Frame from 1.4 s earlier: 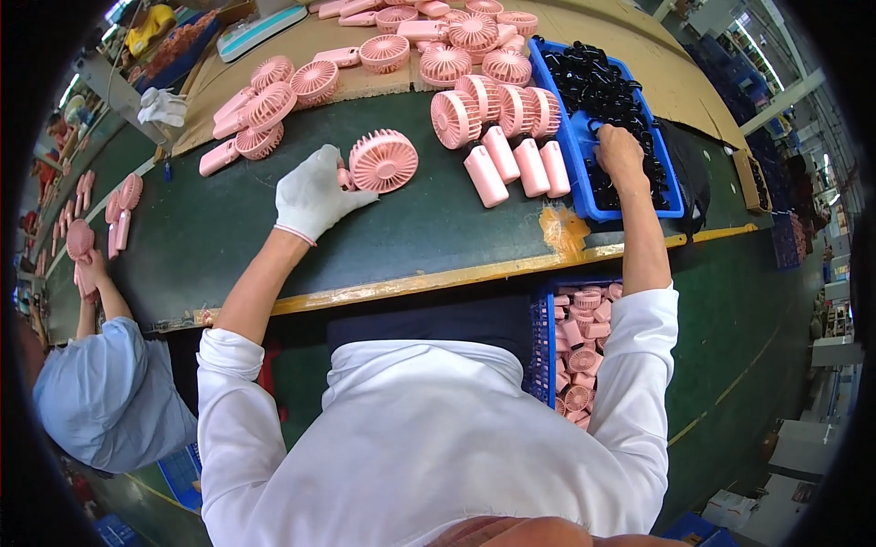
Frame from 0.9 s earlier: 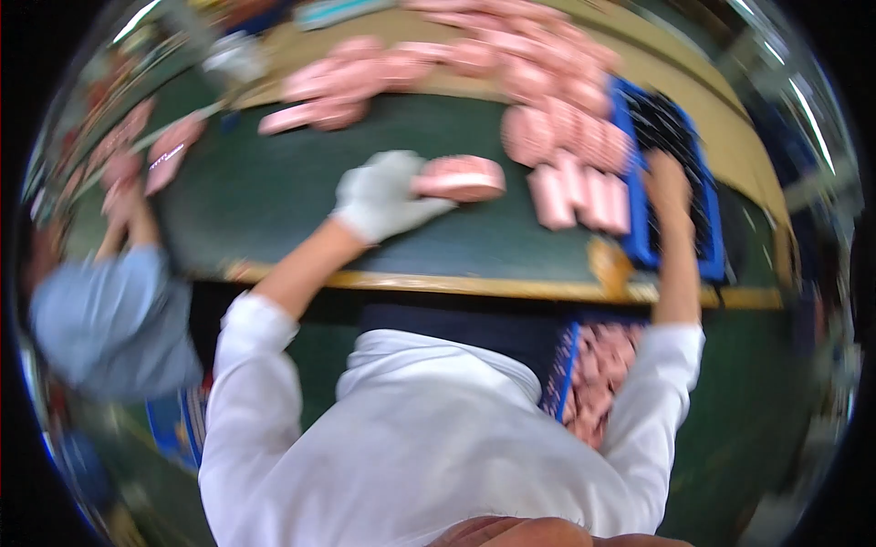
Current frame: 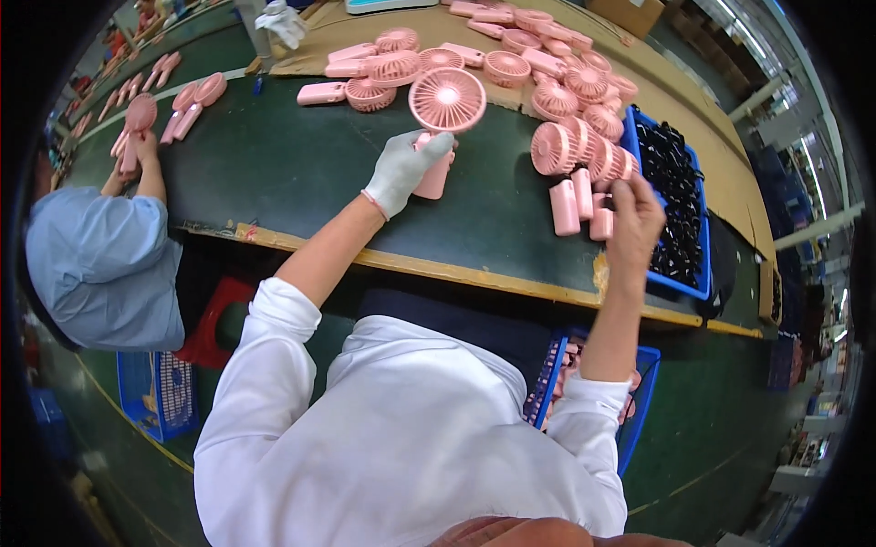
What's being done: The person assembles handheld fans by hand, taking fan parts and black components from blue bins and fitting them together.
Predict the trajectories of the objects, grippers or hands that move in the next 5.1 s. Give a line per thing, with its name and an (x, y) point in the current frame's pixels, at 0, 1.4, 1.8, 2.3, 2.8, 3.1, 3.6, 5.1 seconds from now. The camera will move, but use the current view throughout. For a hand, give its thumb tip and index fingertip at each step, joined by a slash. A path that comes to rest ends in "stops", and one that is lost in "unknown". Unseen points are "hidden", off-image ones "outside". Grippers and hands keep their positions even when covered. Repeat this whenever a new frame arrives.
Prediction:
pink handheld fan: (442, 126) (536, 218) (511, 188) (513, 160) (529, 296) (529, 404) hidden hidden
pink handheld fan: (557, 168) (557, 168) (557, 168) (543, 150) (557, 272) (554, 394) hidden hidden
pink handheld fan: (579, 159) (579, 159) (579, 159) (569, 147) (589, 261) (577, 391) hidden hidden
pink handheld fan: (353, 94) (353, 94) (353, 94) (353, 94) (353, 94) (307, 83) (433, 138) (463, 147)
small black plastic clip: (606, 201) (531, 225) (508, 211) hidden hidden hidden hidden hidden
left hand: (446, 137)/(449, 146) (510, 195)/(534, 245) (475, 182)/(507, 187) (402, 130)/(408, 117) (355, 75)/(329, 68) (293, 86)/(294, 65) (404, 132)/(404, 105) (454, 165)/(440, 185)
right hand: (613, 182)/(611, 170) (566, 214)/(517, 234) (496, 205)/(507, 186) (510, 190)/(529, 175) (541, 331)/(551, 332) (519, 424)/(537, 427) (559, 440)/(565, 442) (598, 219)/(606, 202)

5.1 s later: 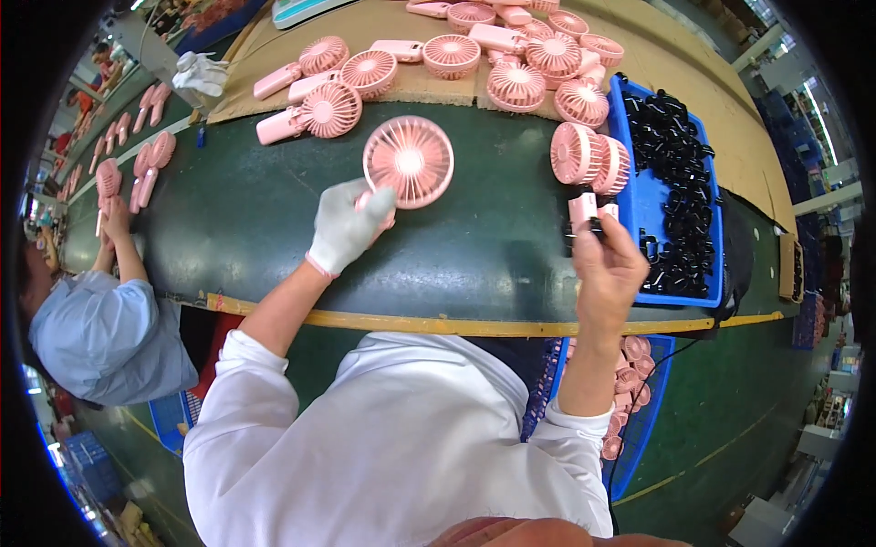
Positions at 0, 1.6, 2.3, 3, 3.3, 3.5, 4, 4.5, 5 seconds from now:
pink handheld fan: (400, 174) (482, 205) (552, 181) stops
pink handheld fan: (315, 115) (315, 115) (350, 205) (441, 229) (428, 234) (428, 218) (413, 163) (442, 188) (448, 223)
small black plastic clip: (591, 228) (486, 238) (557, 195) stops
small black plastic clip: hidden hidden hidden hidden (689, 196) (645, 206) (456, 220) (420, 225) (458, 264)
left hand: (392, 197)/(385, 219) (447, 207)/(463, 207) (329, 216)/(333, 181) (430, 254)/(402, 226) (416, 258)/(390, 235) (417, 241)/(385, 234) (402, 187)/(426, 196) (444, 227)/(437, 223) (402, 227)/(437, 226)
right hand: (575, 237)/(587, 212) (453, 221)/(468, 199) (593, 180)/(607, 179) (687, 196)/(695, 194) (692, 195)/(694, 188) (629, 213)/(627, 196) (457, 233)/(463, 213) (465, 216)/(440, 228) (421, 241)/(434, 215)

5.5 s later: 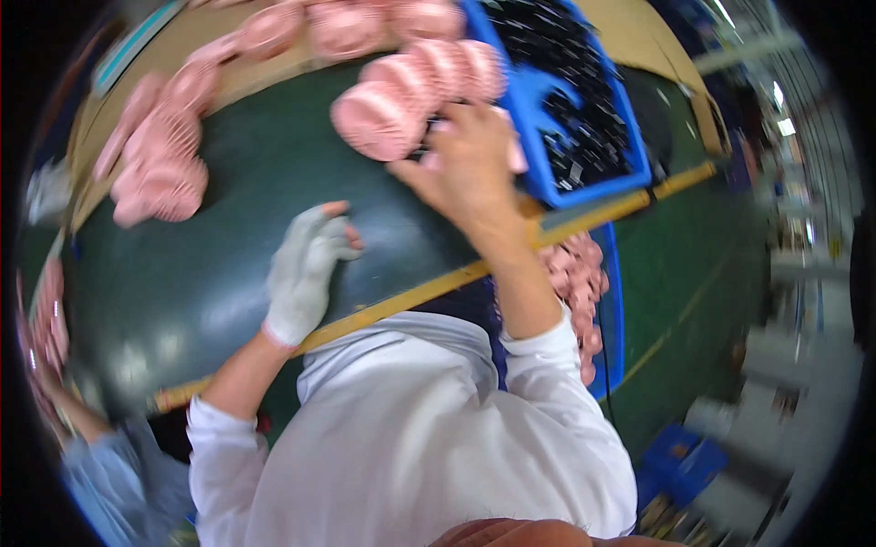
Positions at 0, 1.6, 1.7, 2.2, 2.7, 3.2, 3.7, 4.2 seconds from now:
pink handheld fan: (164, 191) (164, 191) (164, 191) (252, 220) (306, 246) (299, 251) (303, 219) (259, 158)
small black plastic clip: hidden hidden hidden hidden hidden (541, 67) (451, 117) (310, 141)
left hand: (321, 235)/(331, 208) (293, 242)/(278, 212) (187, 226)/(163, 205) (248, 244)/(216, 234) (289, 266)/(273, 244) (280, 270)/(267, 252) (300, 246)/(270, 246) (254, 167)/(287, 175)
right hand: (402, 168)/(427, 141) (538, 345)/(544, 349) (520, 328)/(520, 327) (570, 108)/(577, 107) (529, 97)/(517, 76) (541, 76)/(530, 72) (446, 128)/(433, 124) (330, 144)/(318, 130)

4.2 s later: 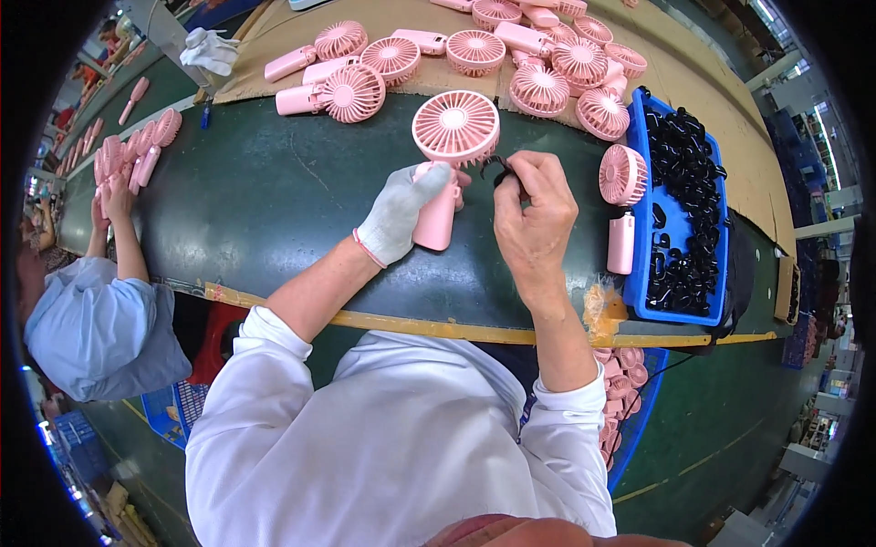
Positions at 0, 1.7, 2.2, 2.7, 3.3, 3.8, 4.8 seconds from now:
pink handheld fan: (449, 155) (572, 182) (601, 197) stops
pink handheld fan: (337, 96) (337, 96) (375, 115) (469, 244) (488, 264) (445, 160) (446, 159)
small black plastic clip: (495, 168) (567, 208) (600, 217) stops
small black plastic clip: hidden hidden hidden hidden (610, 225) (498, 179) (419, 194)
left hand: (440, 159)/(457, 182) (371, 122)/(360, 94) (366, 124)/(345, 125) (458, 281)/(454, 220) (468, 279)/(445, 254) (447, 179)/(459, 183) (450, 196)/(439, 208)
right hand: (509, 179)/(508, 164) (556, 206)/(572, 204) (639, 216)/(654, 217) (657, 203)/(659, 193) (610, 233)/(615, 224) (511, 189)/(513, 179) (449, 189)/(441, 197)

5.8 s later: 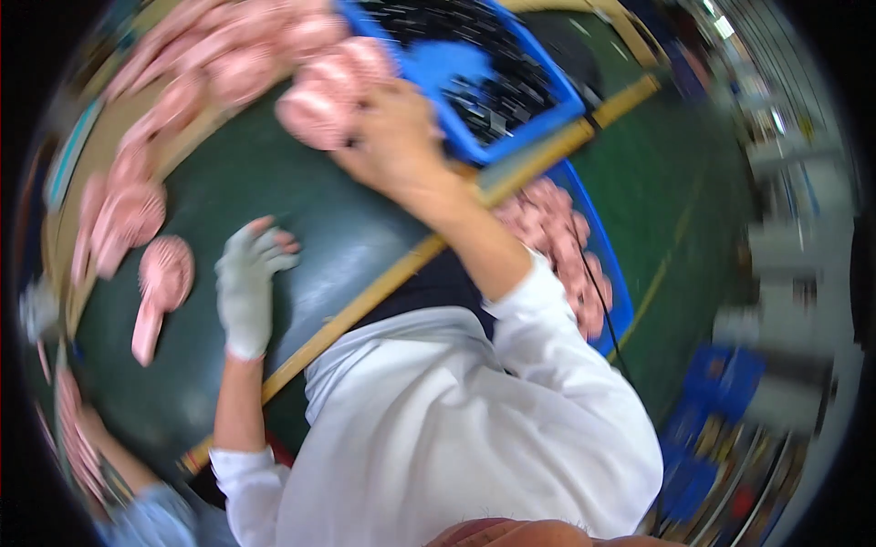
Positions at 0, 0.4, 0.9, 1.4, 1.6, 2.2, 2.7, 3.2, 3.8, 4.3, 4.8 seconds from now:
pink handheld fan: (372, 68) (383, 85) (536, 248) hidden hidden hidden hidden hidden hidden hidden hidden
pink handheld fan: (342, 85) (348, 99) (512, 258) hidden hidden hidden hidden hidden hidden hidden hidden
pink handheld fan: (328, 120) (311, 134) (475, 285) hidden hidden hidden hidden hidden hidden hidden hidden
pink handheld fan: (160, 290) (160, 290) (160, 290) (160, 290) (154, 290) (231, 249) (218, 240) (160, 228) (225, 200) (272, 206) (373, 119)
small black plastic clip: (350, 141) (422, 228) (487, 310) hidden hidden hidden hidden hidden hidden hidden hidden
small black plastic clip: hidden hidden hidden hidden hidden hidden (462, 46) (306, 176) (237, 242) (312, 187) (388, 143)
left hand: (228, 249)/(268, 220) (217, 250)/(251, 235) (229, 255)/(239, 242) (227, 294)/(208, 278) (159, 312)/(124, 298) (243, 281)/(208, 283) (227, 267)/(201, 279) (174, 242)/(189, 222) (254, 229)/(256, 233) (240, 229)/(300, 244) (132, 229)/(99, 223)
right hand: (338, 148)/(352, 133) (327, 172)/(338, 143) (480, 313)/(494, 298) (533, 309)/(535, 304) (479, 257)/(480, 253) (473, 76)/(465, 62) (450, 47)/(458, 32) (313, 188)/(307, 154) (269, 211)/(261, 230) (265, 236)/(269, 220) (376, 151)/(398, 136)

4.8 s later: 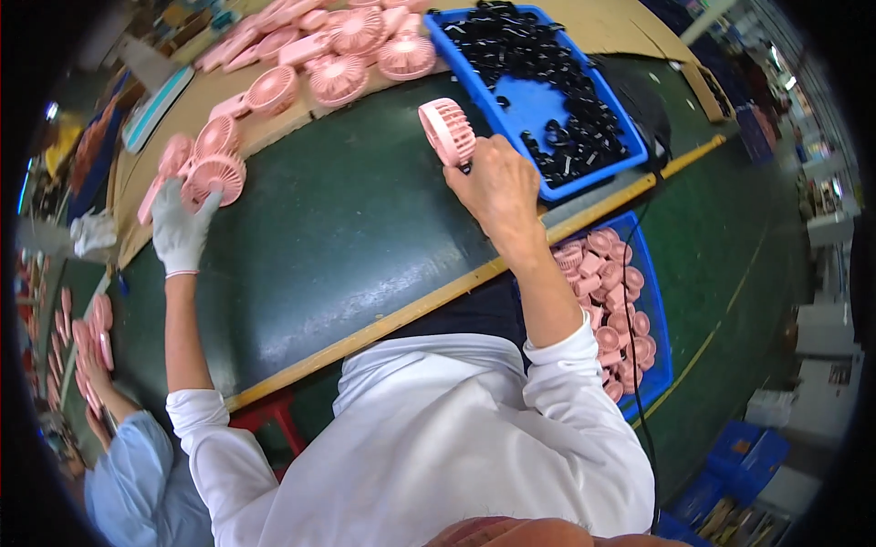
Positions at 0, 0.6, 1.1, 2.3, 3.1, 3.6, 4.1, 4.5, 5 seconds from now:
pink handheld fan: (454, 142) (477, 146) stops
pink handheld fan: (208, 185) (329, 207) (339, 216) (316, 185) (391, 181) (455, 169) stops
pink handheld fan: (212, 142) (212, 142) (212, 142) (212, 142) (212, 142) (202, 153) (284, 181) (274, 178) (313, 176)
small black plastic clip: hidden hidden (544, 72) (314, 228) (422, 211) (447, 195) (467, 183) stops
small black plastic clip: hidden hidden hidden hidden hidden hidden (551, 119) (517, 118) (335, 180)
left hand: (212, 190)/(180, 176) (334, 230)/(299, 234) (337, 245)/(306, 243) (341, 217)/(334, 222) (296, 209)/(293, 202) (189, 178)/(190, 160) (287, 203)/(256, 202) (283, 193)/(264, 215) (299, 193)/(335, 205)
right hand: (454, 172)/(475, 162) (510, 112)/(500, 103) (527, 79)/(544, 54) (355, 196)/(338, 218) (380, 214)/(390, 194) (465, 163)/(490, 162) (557, 119)/(562, 115) (516, 127)/(512, 105) (349, 187)/(350, 176)

